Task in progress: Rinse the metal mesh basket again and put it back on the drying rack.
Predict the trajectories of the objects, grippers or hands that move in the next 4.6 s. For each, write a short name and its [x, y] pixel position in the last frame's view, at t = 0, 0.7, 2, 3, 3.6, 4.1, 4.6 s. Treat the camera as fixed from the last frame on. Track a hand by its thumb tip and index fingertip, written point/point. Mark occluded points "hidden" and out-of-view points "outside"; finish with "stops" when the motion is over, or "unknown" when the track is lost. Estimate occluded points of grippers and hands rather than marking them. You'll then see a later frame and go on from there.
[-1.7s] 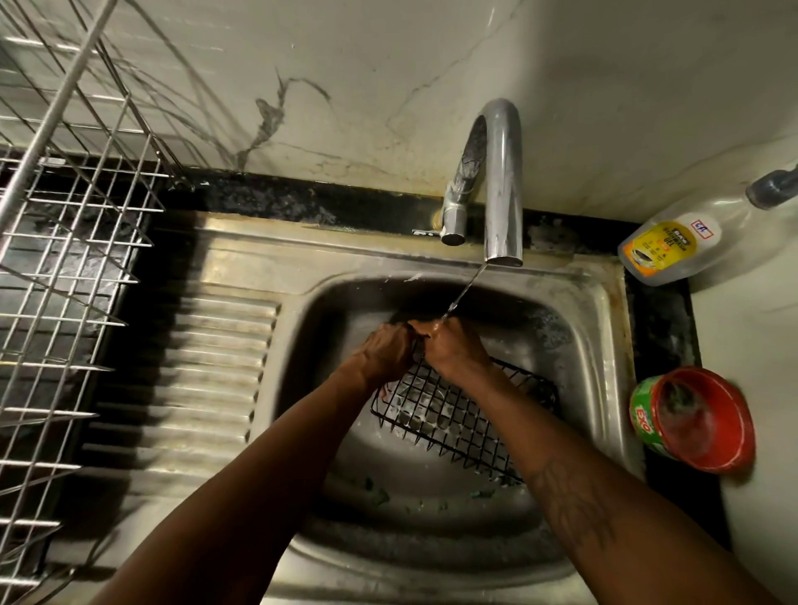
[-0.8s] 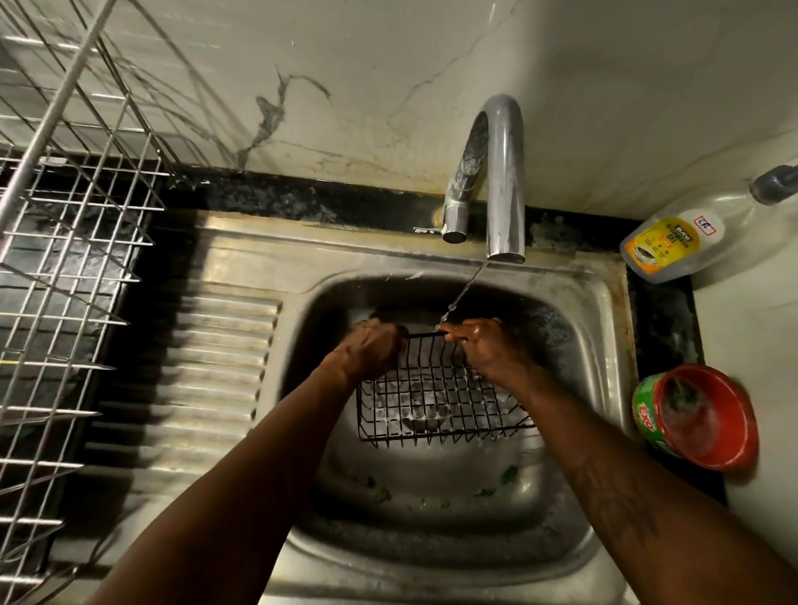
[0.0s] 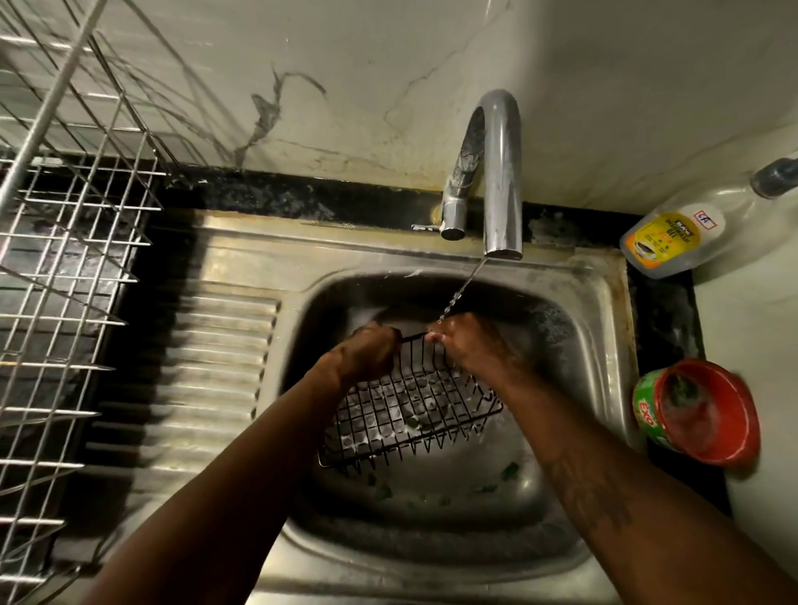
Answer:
black wire mesh basket: [409, 399] [411, 428] [452, 404] [389, 415] [421, 394] [438, 402] [413, 363]
left hand: [391, 357]/[390, 358] [422, 342]/[426, 338] [399, 334]/[398, 343] [341, 346]/[345, 355] [370, 321]/[374, 339] [418, 315]/[415, 320] [368, 326]/[375, 312]
right hand: [429, 335]/[427, 339] [422, 324]/[415, 335] [433, 354]/[433, 319] [421, 326]/[412, 326] [439, 325]/[433, 313] [413, 369]/[408, 370] [423, 319]/[429, 327]

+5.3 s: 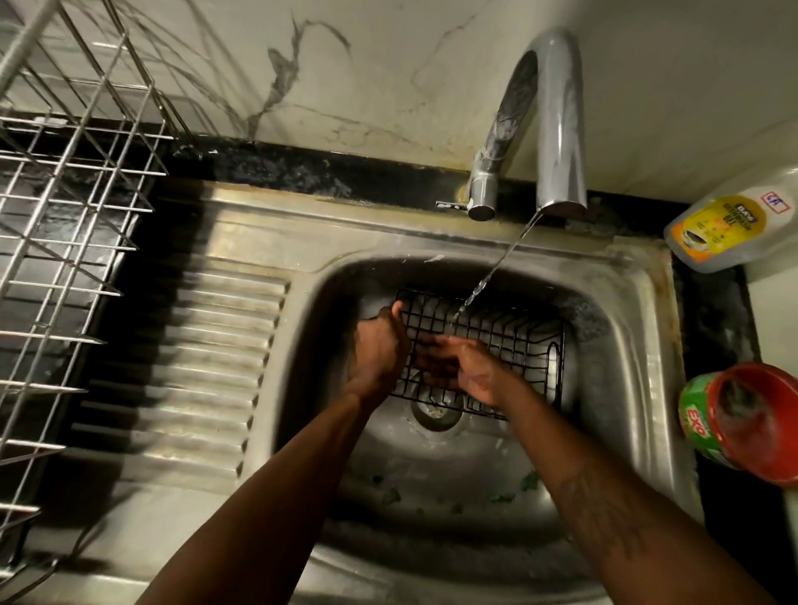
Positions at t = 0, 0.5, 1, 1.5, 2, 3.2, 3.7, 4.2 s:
black wire mesh basket: [476, 358] [484, 357] [456, 356] [436, 352] [454, 354] [481, 368] [428, 373] [449, 376]
left hand: [396, 301]/[399, 329] [411, 310]/[403, 320] [374, 309]/[385, 344] [352, 311]/[364, 336] [366, 311]/[372, 326] [399, 314]/[401, 333] [346, 347]/[353, 364] [371, 333]/[368, 343]
right hand: [431, 354]/[421, 340] [422, 348]/[409, 344] [440, 341]/[433, 337] [447, 330]/[438, 329] [459, 312]/[451, 305] [451, 336]/[447, 328] [466, 319]/[455, 312] [439, 318]/[445, 335]

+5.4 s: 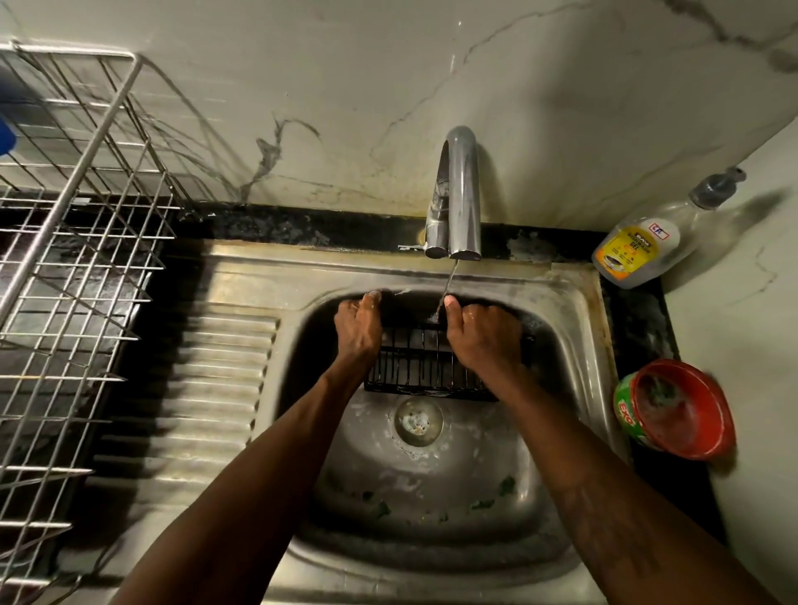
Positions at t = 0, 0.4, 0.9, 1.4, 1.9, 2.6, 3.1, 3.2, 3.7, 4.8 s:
black wire mesh basket: [434, 362] [421, 364] [410, 355] [429, 352] [425, 348] [435, 347] stops
left hand: [369, 292]/[368, 305] [354, 306]/[358, 319] [405, 287]/[406, 330] [422, 264]/[446, 306] [403, 238]/[409, 291] [401, 255]/[405, 296] [398, 261]/[401, 295] [402, 258]/[404, 299] [391, 260]/[397, 295] [419, 253]/[421, 308]
right hand: [453, 296]/[469, 340] [451, 304]/[473, 348] [417, 292]/[435, 320] [441, 257]/[449, 293] [431, 266]/[444, 296] [454, 257]/[465, 292] [439, 287]/[454, 303] [453, 266]/[464, 306] [462, 280]/[470, 308] [442, 258]/[433, 303]

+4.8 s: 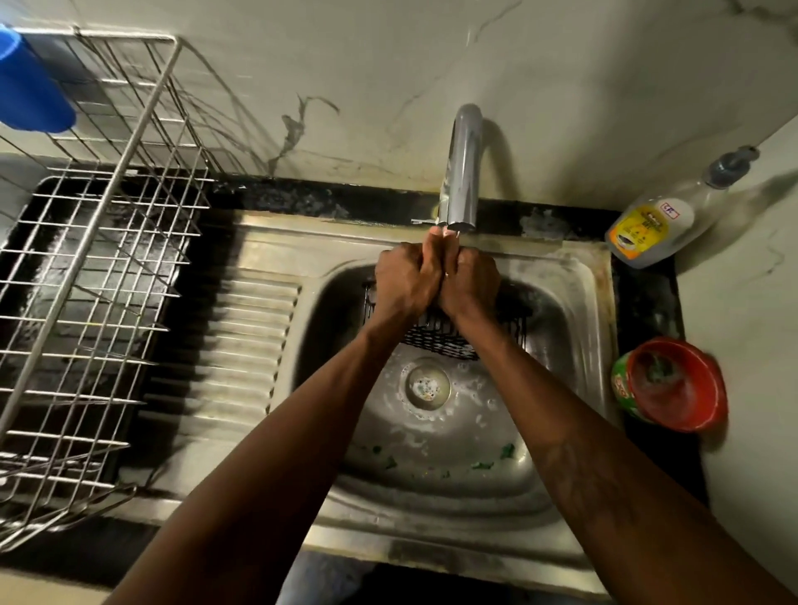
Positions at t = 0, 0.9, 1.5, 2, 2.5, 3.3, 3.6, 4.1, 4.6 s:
black wire mesh basket: [443, 321] [432, 320] [422, 318] [429, 323] [422, 322] [461, 312] [449, 312] [437, 312] [435, 305]
left hand: [428, 227]/[428, 278] [390, 235]/[385, 272] [381, 242]/[378, 274] [386, 257]/[386, 280] [418, 260]/[418, 299] [401, 242]/[406, 263] [401, 225]/[409, 265] [404, 242]/[405, 256] [392, 238]/[406, 253]
right hand: [451, 232]/[441, 275] [472, 271]/[470, 313] [463, 264]/[469, 310] [460, 275]/[479, 317] [438, 260]/[451, 292] [407, 270]/[417, 268] [456, 231]/[470, 260] [446, 239]/[459, 280] [420, 242]/[452, 279]

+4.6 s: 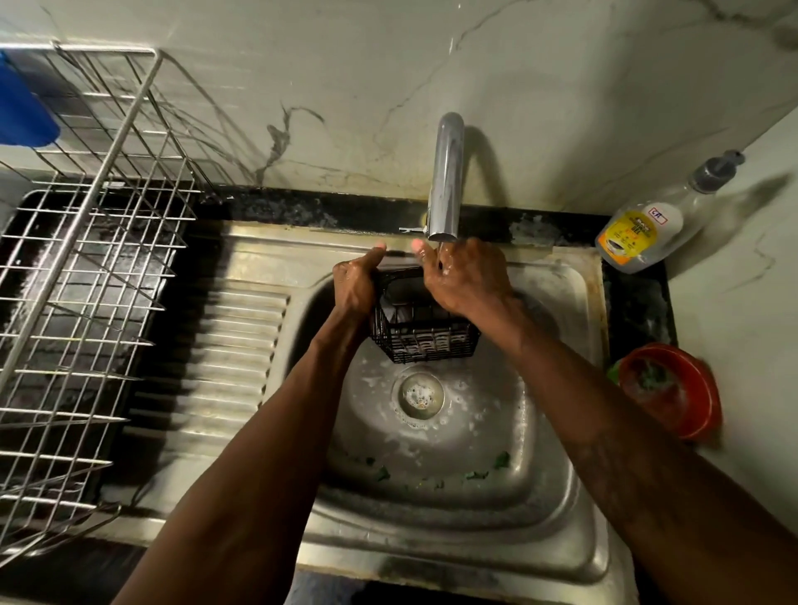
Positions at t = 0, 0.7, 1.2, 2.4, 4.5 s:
black wire mesh basket: [424, 316] [419, 318] [451, 325] [419, 331] [407, 335]
left hand: [380, 247]/[394, 263] [384, 251]/[387, 286] [384, 245]/[390, 291] [351, 257]/[373, 294] [375, 253]/[378, 285]
right hand: [407, 252]/[440, 289] [421, 239]/[415, 274] [399, 288]/[403, 288] [459, 288]/[466, 278] [457, 284]/[437, 306]

